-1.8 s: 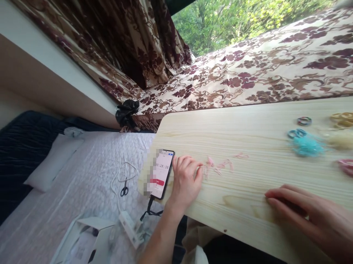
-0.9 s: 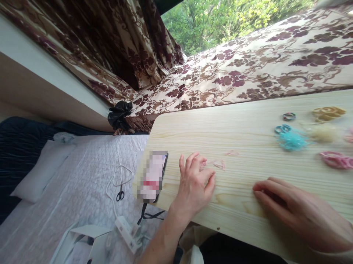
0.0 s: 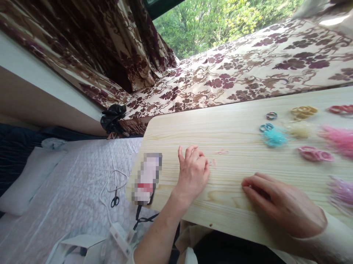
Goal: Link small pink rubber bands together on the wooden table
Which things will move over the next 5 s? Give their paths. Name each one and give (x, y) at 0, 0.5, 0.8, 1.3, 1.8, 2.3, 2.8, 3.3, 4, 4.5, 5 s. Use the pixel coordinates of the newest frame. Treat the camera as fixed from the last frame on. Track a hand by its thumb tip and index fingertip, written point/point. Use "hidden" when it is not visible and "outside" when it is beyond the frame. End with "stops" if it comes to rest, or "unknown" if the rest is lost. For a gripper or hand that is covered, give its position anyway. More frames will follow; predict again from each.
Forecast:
small pale pink rubber band: hidden (228, 178) (251, 186) (303, 200) outside hidden hidden hidden hidden hidden hidden
left hand: (204, 162)/(208, 167) (225, 176)/(230, 179) (241, 184)/(250, 184) (251, 183)/(260, 183) (221, 171)/(228, 171) (195, 163)/(200, 165) (187, 167)/(197, 162) (190, 164)/(197, 162) (197, 167)/(197, 170) stops
right hand: (245, 184)/(242, 189) (250, 184)/(244, 189) (264, 186)/(252, 181) (312, 201)/(300, 202) outside (279, 200)/(269, 195) (253, 193)/(249, 190) (253, 192)/(248, 189) stops

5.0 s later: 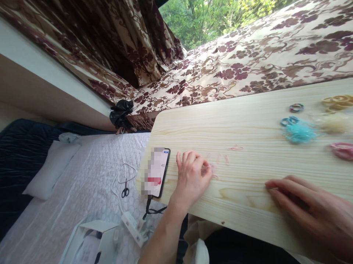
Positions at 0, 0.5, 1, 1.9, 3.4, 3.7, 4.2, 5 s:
small pale pink rubber band: hidden (209, 165) (210, 165) (271, 191) hidden hidden hidden hidden
left hand: (209, 165)/(208, 168) (203, 165)/(210, 160) (204, 164)/(208, 166) (263, 188)/(267, 193) (211, 168)/(213, 171) (211, 168)/(213, 171) (212, 165)/(215, 169) (210, 164)/(216, 167)
right hand: (273, 189)/(266, 190) (272, 189)/(266, 189) (271, 188)/(266, 189) (292, 196)/(278, 190) (299, 201)/(289, 194) (291, 198)/(283, 197) (287, 197)/(280, 196) (286, 195)/(279, 195)

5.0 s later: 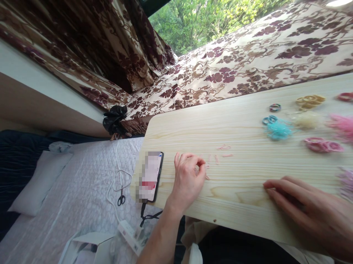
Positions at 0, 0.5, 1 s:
small pale pink rubber band: (206, 165) (242, 181) (271, 196)
left hand: (201, 164)/(206, 167) (234, 179)/(245, 172) (261, 192)/(276, 186)
right hand: (269, 188)/(264, 189) (279, 188)/(267, 186) (283, 196)/(272, 198)

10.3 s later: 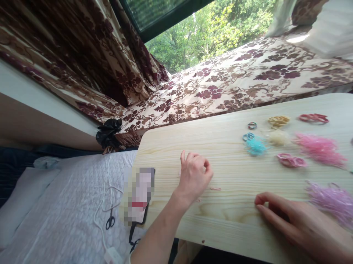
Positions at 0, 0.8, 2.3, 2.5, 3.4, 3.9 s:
small pale pink rubber band: (212, 172) (257, 195) hidden hidden hidden hidden
left hand: (206, 164)/(210, 169) (243, 193)/(257, 199) (199, 181)/(205, 183) (205, 186)/(210, 187) (210, 188)/(216, 194) (217, 191)/(225, 197)
right hand: (257, 201)/(257, 208) (265, 194)/(256, 198) unknown

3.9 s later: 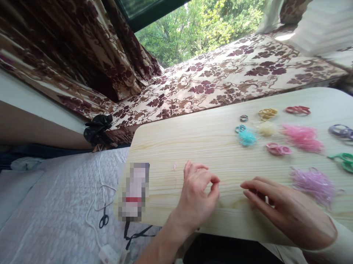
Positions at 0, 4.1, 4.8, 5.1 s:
left hand: (212, 180)/(220, 186) (163, 177)/(160, 163) (169, 174)/(169, 169) (173, 167)/(172, 172)

